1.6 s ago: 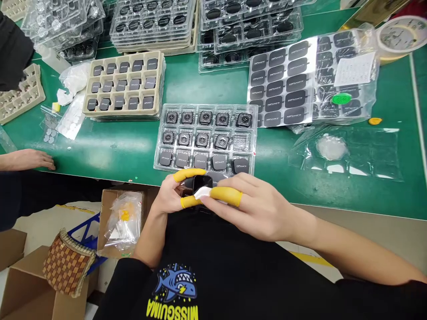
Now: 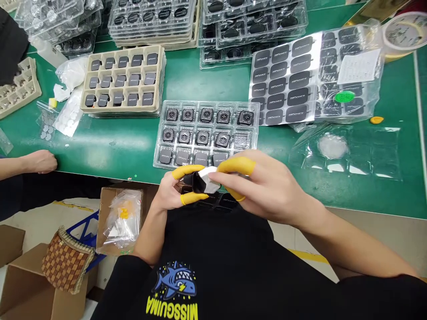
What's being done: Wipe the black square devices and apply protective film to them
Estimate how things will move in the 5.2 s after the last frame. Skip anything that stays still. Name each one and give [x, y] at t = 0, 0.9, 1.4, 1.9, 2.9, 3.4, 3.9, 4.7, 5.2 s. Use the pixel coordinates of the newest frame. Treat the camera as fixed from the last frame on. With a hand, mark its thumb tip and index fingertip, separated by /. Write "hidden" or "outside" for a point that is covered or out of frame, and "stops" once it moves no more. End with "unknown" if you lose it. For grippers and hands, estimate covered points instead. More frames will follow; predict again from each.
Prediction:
black square smartwatch body: [199, 182] [198, 181] [195, 181] [197, 182] [199, 181] [197, 182] [199, 183] [212, 193] [212, 196]
small white wiping cloth: [209, 179] [206, 179] [230, 184] [243, 184] [237, 183] [227, 188] [329, 141] [408, 142] [408, 142]
small clear sheet of black films: [215, 196] [214, 195] [211, 190] [212, 194] [214, 196] [212, 196] [214, 193] [226, 192] [230, 187]
black protective film piece: hidden hidden [225, 179] [231, 181] hidden hidden [235, 179] [247, 179] [248, 180]
left hand: [210, 202]/[204, 168] [206, 202]/[203, 168] [201, 200]/[196, 169] [204, 203]/[198, 169] [205, 202]/[199, 167] [204, 202]/[199, 168] [206, 202]/[201, 169] [218, 208]/[213, 179] [215, 212]/[215, 182]
right hand: [227, 177]/[208, 178] [226, 175]/[208, 177] [254, 176]/[231, 184] [265, 171]/[251, 180] [259, 173]/[245, 180] [249, 181]/[230, 188] [348, 147]/[341, 137] [239, 188]/[238, 171] [242, 182]/[240, 181]

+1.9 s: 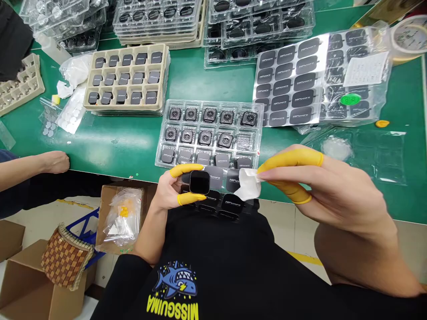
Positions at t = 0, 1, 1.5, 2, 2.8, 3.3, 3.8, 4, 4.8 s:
black square smartwatch body: [199, 182] [201, 181] [200, 182] [201, 183] [215, 193] [214, 197] [211, 198] [212, 204] [210, 198]
small white wiping cloth: [248, 184] [242, 183] [232, 188] [334, 144] [374, 150] stops
small clear sheet of black films: [215, 194] [216, 196] [214, 197] [217, 193] [229, 192] [232, 187] [230, 189] [231, 194] [228, 193]
black protective film piece: [234, 181] hidden hidden [238, 180] [250, 180] [251, 181] [250, 185] [252, 183] [248, 183]
left hand: [206, 203]/[200, 169] [207, 202]/[201, 167] [207, 202]/[202, 168] [209, 202]/[204, 169] [220, 208]/[216, 179] [217, 213]/[217, 182] [213, 216]/[215, 185] [214, 222]/[217, 189] [212, 215]/[212, 185]
right hand: [270, 172]/[255, 181] [263, 174]/[249, 180] [252, 182]/[234, 188] [353, 150]/[346, 140] [242, 188]/[240, 172] [245, 183]/[243, 181] [249, 183]/[245, 188] [250, 181]/[245, 184] [244, 190]/[243, 179]

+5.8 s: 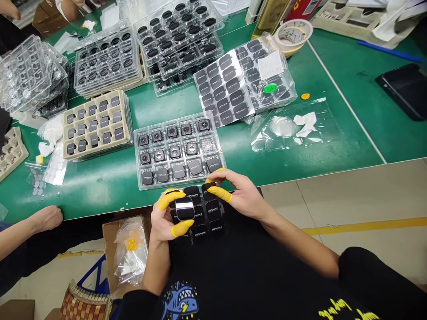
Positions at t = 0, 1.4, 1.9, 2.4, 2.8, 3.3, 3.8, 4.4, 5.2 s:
black square smartwatch body: [185, 209] [177, 200] [187, 192] [187, 193] [186, 193] [185, 193] [186, 193] [186, 192] [188, 196]
small clear sheet of black films: [198, 212] [193, 205] [201, 199] [199, 205] stops
black protective film piece: [209, 189] [213, 206] [185, 187] [186, 189] [185, 190] [184, 190] [184, 190] [183, 190] [188, 196]
left hand: [194, 220]/[183, 195] [185, 211]/[176, 189] [195, 204]/[182, 180] [195, 205]/[181, 181] [194, 205]/[180, 181] [194, 206]/[180, 182] [194, 205]/[179, 181] [193, 204]/[180, 181] [198, 211]/[186, 183]
right hand: [209, 190]/[206, 182] [221, 208]/[223, 214] [187, 186]/[196, 190] [180, 187]/[186, 191] [180, 186]/[184, 190] [179, 187]/[182, 190] [179, 188]/[183, 191] [181, 188]/[178, 187] [186, 188]/[188, 189]

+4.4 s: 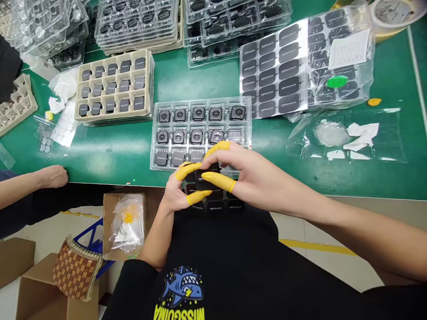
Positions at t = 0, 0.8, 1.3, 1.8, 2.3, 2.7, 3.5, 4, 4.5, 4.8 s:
black square smartwatch body: [204, 180] [206, 184] [204, 176] [250, 126] [235, 136] stops
black square smartwatch body: [238, 113] [238, 113] [238, 113] [238, 113] [238, 113] [237, 109] [210, 173] [199, 179] [201, 194] [201, 195]
small clear sheet of black films: [215, 196] [216, 196] [212, 196] [193, 183] [188, 182] [186, 182] [192, 175] [194, 181] [193, 186] [192, 186]
black protective film piece: [207, 177] [206, 184] [204, 176] [250, 126] [235, 136] stops
left hand: [209, 194]/[201, 166] [215, 202]/[207, 171] [212, 191]/[205, 164] [190, 186]/[178, 163] [183, 184]/[169, 164] [179, 183]/[170, 171] [194, 189]/[194, 170] [197, 189]/[195, 173] [209, 211]/[201, 177] [209, 210]/[202, 181]
right hand: [207, 175]/[202, 172] [207, 176]/[209, 177] [197, 176]/[205, 173] [237, 126]/[236, 128] [231, 128]/[229, 131] [234, 114]/[237, 106] [195, 179]/[195, 173] [203, 179]/[200, 177] [201, 191]/[201, 186] [203, 190]/[207, 192]

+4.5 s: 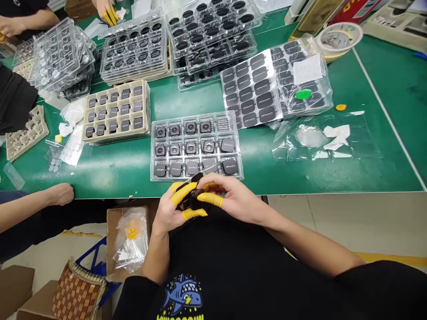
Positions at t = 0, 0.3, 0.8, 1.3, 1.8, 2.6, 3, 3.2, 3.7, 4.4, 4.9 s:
black square smartwatch body: [197, 199] [197, 201] [195, 198] [189, 193] [191, 189] [192, 192] [192, 186] [195, 188] [194, 187] [190, 187] [190, 189]
small white wiping cloth: [337, 136] [337, 136] [337, 136] [338, 134] [340, 132] [194, 195] [208, 183] [199, 192] [200, 180] [200, 184] [186, 186]
small clear sheet of black films: [190, 193] [190, 194] [192, 191] [203, 195] [205, 194] [209, 208] [206, 196] [208, 201] [207, 200] [203, 199] [206, 204]
left hand: [206, 216]/[196, 184] [207, 215]/[197, 188] [203, 211]/[193, 187] [197, 200]/[186, 181] [200, 198]/[187, 178] [205, 198]/[201, 179] [205, 201]/[195, 176] [204, 206]/[197, 177] [205, 203]/[196, 177] stops
right hand: [197, 196]/[196, 192] [199, 195]/[203, 198] [207, 199]/[209, 205] [316, 128]/[317, 130] [350, 134]/[347, 132] [205, 197]/[195, 190] [220, 186]/[209, 184] [213, 196]/[202, 195] [209, 185]/[199, 184] [208, 183]/[197, 182] [195, 188]/[185, 189]

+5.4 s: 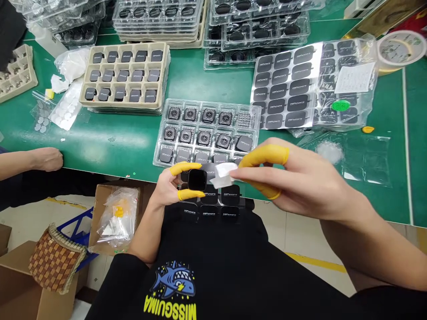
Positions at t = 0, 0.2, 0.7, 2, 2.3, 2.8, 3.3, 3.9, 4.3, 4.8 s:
small white wiping cloth: [224, 174] [206, 179] [224, 182] [195, 188] [198, 182] [237, 173] [205, 188] [220, 178] [192, 190] [234, 173]
small clear sheet of black films: [211, 196] [213, 200] [209, 197] [210, 208] [214, 206] [213, 201] [215, 203] [217, 203] [212, 206] [215, 200]
left hand: [204, 201]/[199, 168] [205, 203]/[203, 168] [203, 203]/[199, 170] [206, 205]/[206, 174] [210, 205]/[206, 175] [208, 205]/[202, 170] [211, 205]/[205, 170] [211, 205]/[205, 170] [207, 209]/[204, 173] [205, 210]/[203, 171]
right hand: [244, 172]/[223, 173] [220, 179]/[204, 176] [245, 175]/[226, 185] [206, 195]/[200, 196] [204, 180]/[202, 180] [255, 167]/[250, 174] [219, 184]/[205, 186] [238, 174]/[223, 177] [206, 188]/[193, 196] [254, 175]/[237, 182]

